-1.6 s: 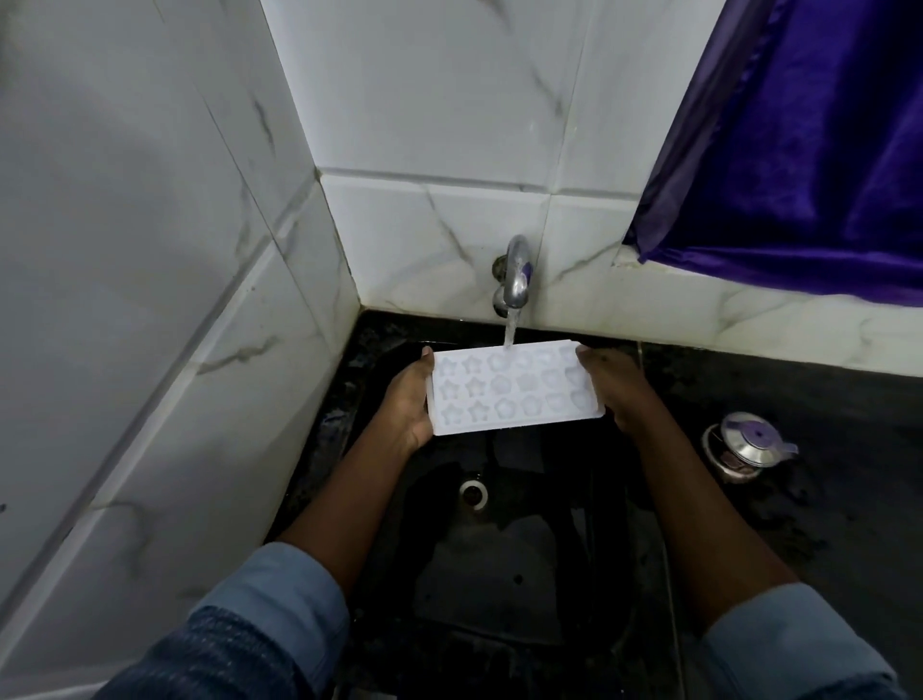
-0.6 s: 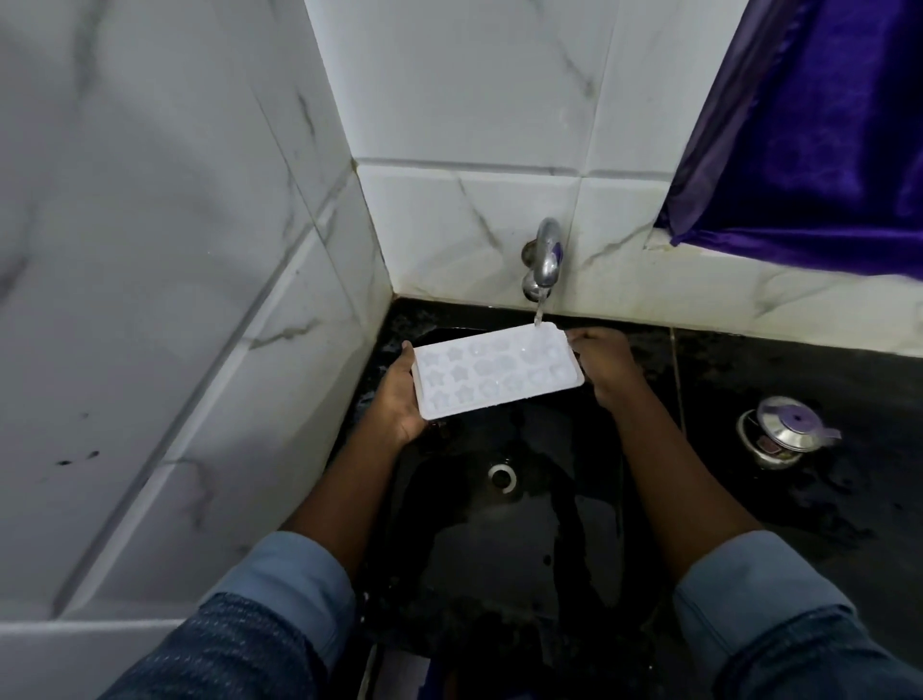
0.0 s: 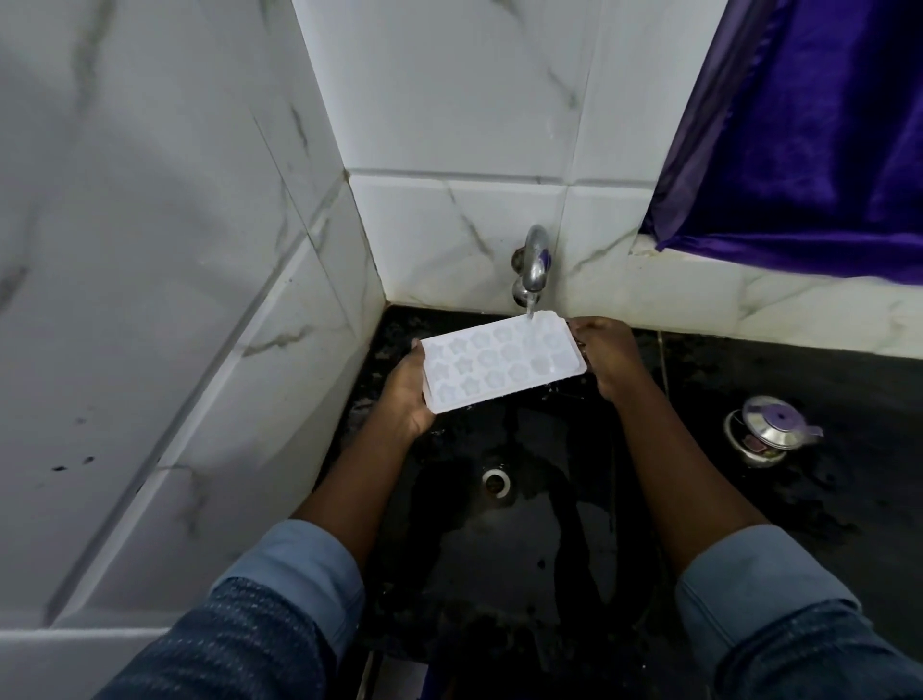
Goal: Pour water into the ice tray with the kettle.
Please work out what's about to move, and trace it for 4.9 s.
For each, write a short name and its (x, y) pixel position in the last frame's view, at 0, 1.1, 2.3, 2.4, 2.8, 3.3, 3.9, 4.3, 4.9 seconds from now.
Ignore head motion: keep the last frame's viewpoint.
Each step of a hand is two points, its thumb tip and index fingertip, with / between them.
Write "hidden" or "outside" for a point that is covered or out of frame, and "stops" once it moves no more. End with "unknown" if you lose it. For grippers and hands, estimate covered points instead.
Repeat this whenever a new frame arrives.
white ice tray: (502, 361) (502, 374) (505, 365) (503, 369) (492, 376) (491, 376) (501, 377) (514, 372) (530, 349)
left hand: (417, 340)/(459, 351) (421, 360)/(462, 365) (426, 366)/(468, 368) (425, 360)/(467, 363) (412, 365)/(454, 368) (408, 367)/(448, 367) (424, 364)/(467, 364) (498, 356)/(503, 352) (522, 349)/(507, 311)
right hand: (568, 334)/(562, 333) (533, 347)/(560, 326) (450, 416)/(457, 362) (465, 382)/(488, 335) (474, 371)/(501, 330) (497, 373)/(526, 329) (492, 387)/(506, 339) (494, 366)/(487, 356) (575, 332)/(548, 333)

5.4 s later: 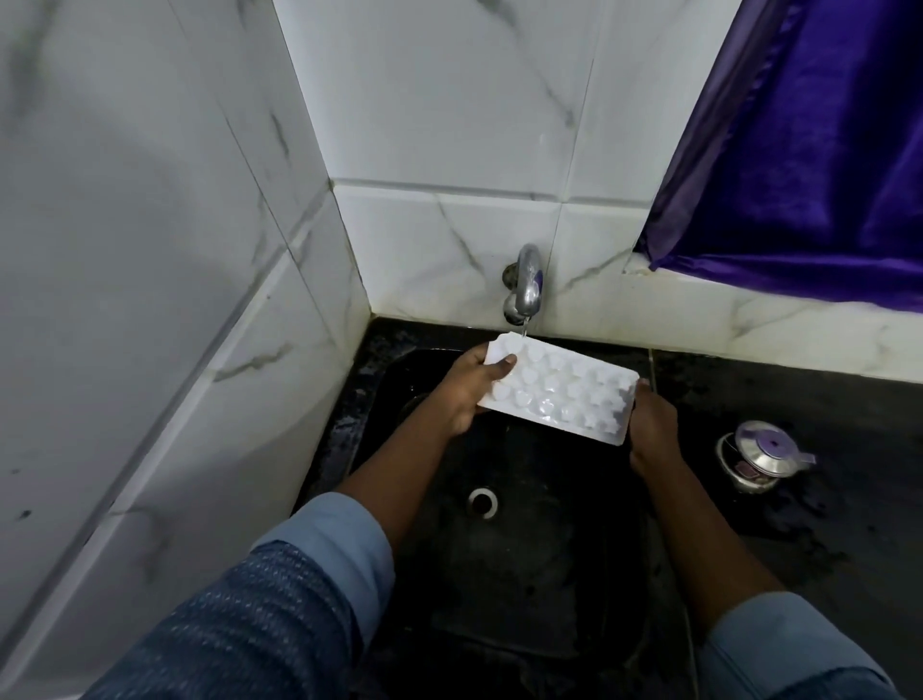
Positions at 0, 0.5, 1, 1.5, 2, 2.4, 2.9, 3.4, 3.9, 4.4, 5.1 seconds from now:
white ice tray: (558, 388) (560, 383) (501, 389) (447, 392) (464, 391) (511, 392) (561, 392) (560, 396) (574, 397) (533, 397) (539, 383)
left hand: (516, 360)/(516, 356) (500, 354)/(498, 360) (437, 384)/(438, 372) (388, 394)/(387, 379) (403, 384)/(399, 373) (445, 378)/(448, 370) (495, 374)/(496, 365) (489, 362)/(484, 348) (508, 357)/(506, 354) (507, 365)/(512, 367) (468, 395)/(469, 382)
right hand: (639, 380)/(623, 389) (631, 384)/(623, 384) (572, 389)/(571, 377) (516, 381)/(520, 378) (531, 373)/(532, 375) (586, 380)/(586, 380) (639, 384)/(639, 386) (632, 406)/(633, 401) (630, 450)/(624, 434) (555, 380)/(539, 374) (568, 395)/(562, 390)

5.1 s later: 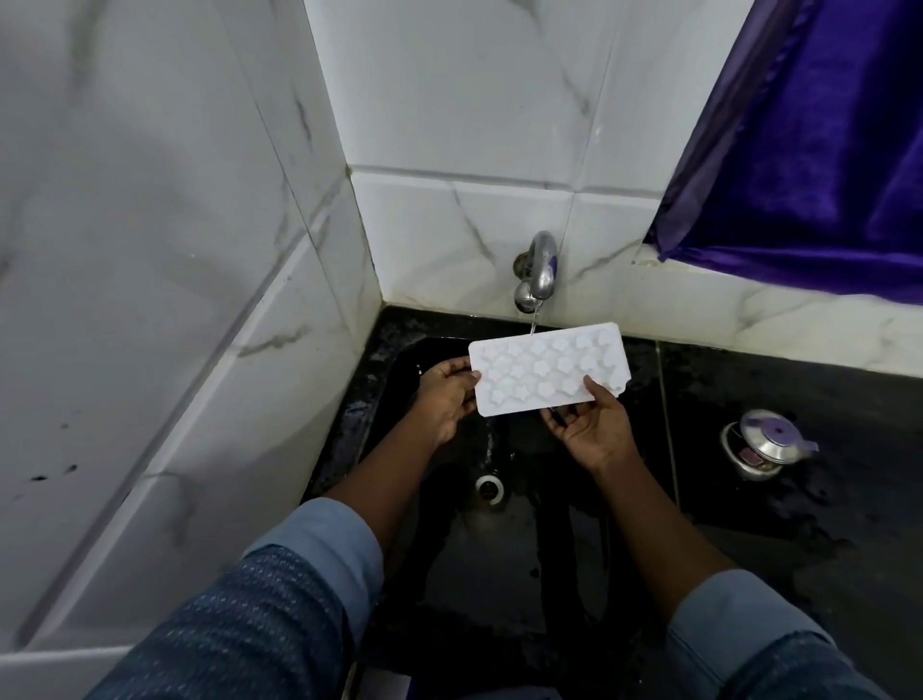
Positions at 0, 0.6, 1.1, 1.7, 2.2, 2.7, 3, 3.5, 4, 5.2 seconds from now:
white ice tray: (548, 369) (493, 381) (501, 380) (564, 374) (542, 381) (546, 395) (478, 390) (510, 349) (529, 397) (516, 391)
left hand: (479, 380)/(479, 368) (427, 384)/(433, 377) (437, 386)/(444, 380) (488, 359)/(502, 360) (468, 379)/(469, 369) (471, 398)/(479, 398) (405, 378)/(418, 386) (443, 362)/(441, 346) (473, 370)/(476, 380) (446, 370)/(454, 363)
right hand: (576, 381)/(570, 377) (545, 392)/(545, 390) (565, 390)/(562, 389) (635, 382)/(620, 381) (601, 399)/(617, 360) (615, 397)/(620, 367) (539, 397)/(546, 369) (578, 357)/(585, 332) (595, 397)/(600, 392) (595, 367)/(585, 376)

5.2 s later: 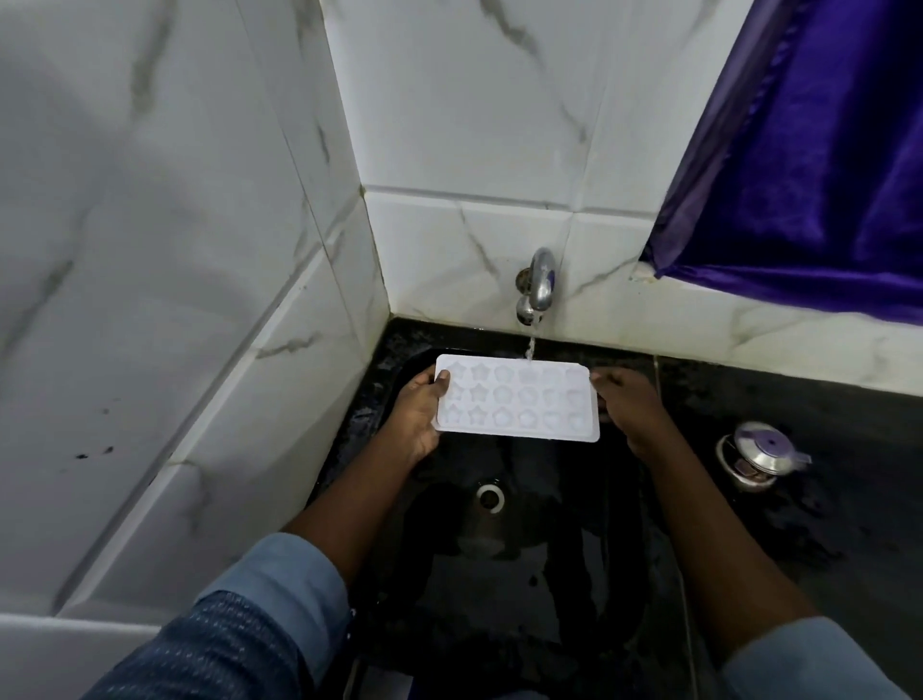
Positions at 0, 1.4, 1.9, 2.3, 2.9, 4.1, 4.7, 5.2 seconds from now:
white ice tray: (516, 398) (531, 394) (538, 397) (544, 402) (552, 408) (589, 474) (652, 490) (661, 497)
left hand: (450, 377)/(458, 371) (427, 405)/(428, 388) (427, 406)/(428, 384) (431, 420)/(441, 396) (429, 425)/(449, 393) (522, 412)/(512, 419) (576, 429)/(584, 441) (580, 440)/(591, 457)
right hand: (593, 377)/(583, 385) (638, 417)/(637, 402) (652, 429)/(640, 408) (654, 432)/(644, 419) (658, 437)/(658, 428) (695, 452)/(699, 478) (848, 464)/(836, 470) (796, 435)/(803, 465)

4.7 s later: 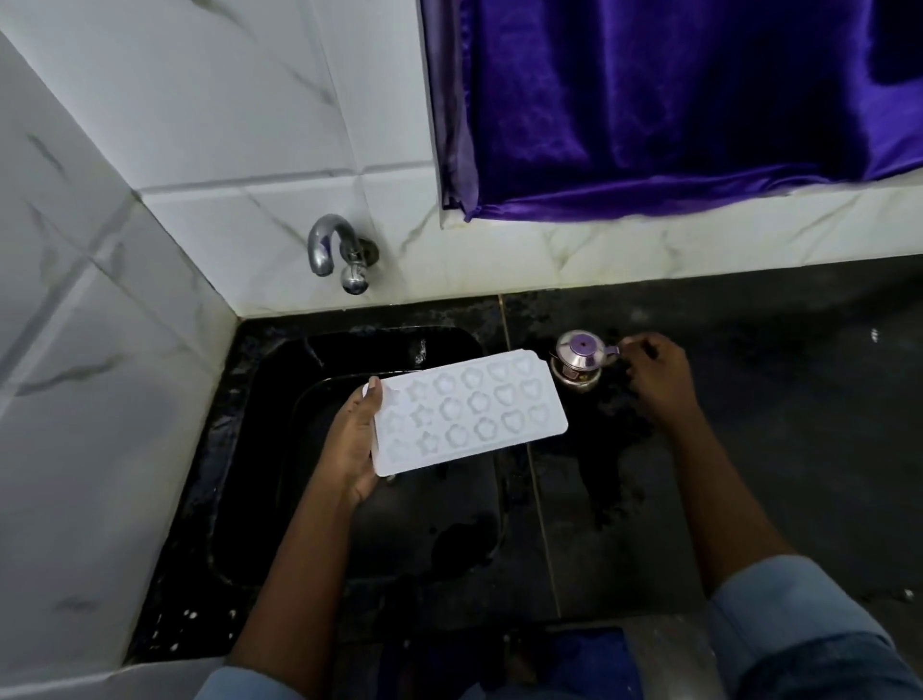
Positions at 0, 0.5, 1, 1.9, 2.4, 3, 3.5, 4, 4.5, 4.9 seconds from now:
white ice tray: (464, 413) (487, 417) (492, 423) (492, 432) (495, 442) stops
small steel kettle: (580, 359) (581, 358) (582, 357) (633, 322) (617, 351) (613, 349) (613, 349) (598, 334) (579, 328) (580, 328)
left hand: (378, 377)/(402, 387) (399, 387)/(424, 400) (399, 391)/(444, 408) (384, 390)/(451, 402) (385, 398)/(450, 411) stops
right hand: (628, 345)/(619, 352) (604, 333)/(612, 357) (600, 330)/(596, 357) (649, 274)/(651, 298) (622, 306)/(626, 325) (616, 298)/(622, 321) (618, 301)/(621, 322) (598, 282)/(600, 302) (575, 273)/(580, 291) (577, 272)/(580, 292)

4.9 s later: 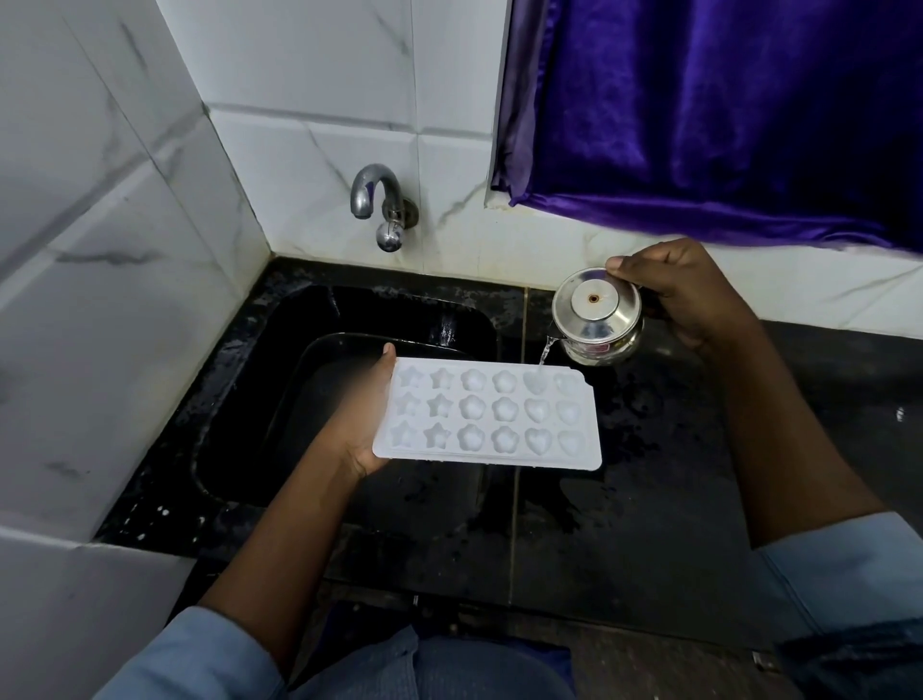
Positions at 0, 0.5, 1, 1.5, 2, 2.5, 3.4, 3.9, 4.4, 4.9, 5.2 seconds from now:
white ice tray: (489, 413) (496, 419) (496, 420) (504, 426) (510, 429) (511, 429) (519, 432) (522, 431) (516, 429) (514, 419) (512, 412)
small steel kettle: (597, 316) (571, 315) (569, 318) (563, 329) (547, 325) (546, 325) (523, 319) (498, 313) (487, 302) stops
left hand: (394, 347)/(446, 372) (402, 347)/(450, 375) (400, 350)/(451, 375) (409, 358)/(461, 384) (412, 360)/(468, 388) (413, 361)/(468, 390) (421, 364)/(475, 394) (420, 362)/(474, 393) (417, 365)/(469, 394) (414, 357)/(468, 382) (412, 351)/(465, 375)
right hand: (607, 260)/(605, 285) (580, 261)/(578, 283) (579, 263)/(580, 286) (569, 275)/(574, 299) (553, 269)/(557, 294) (553, 268)/(558, 297) (523, 263)/(528, 289) (498, 256)/(504, 280) (490, 244)/(499, 270) (477, 248)/(491, 275) (477, 248)/(496, 280)

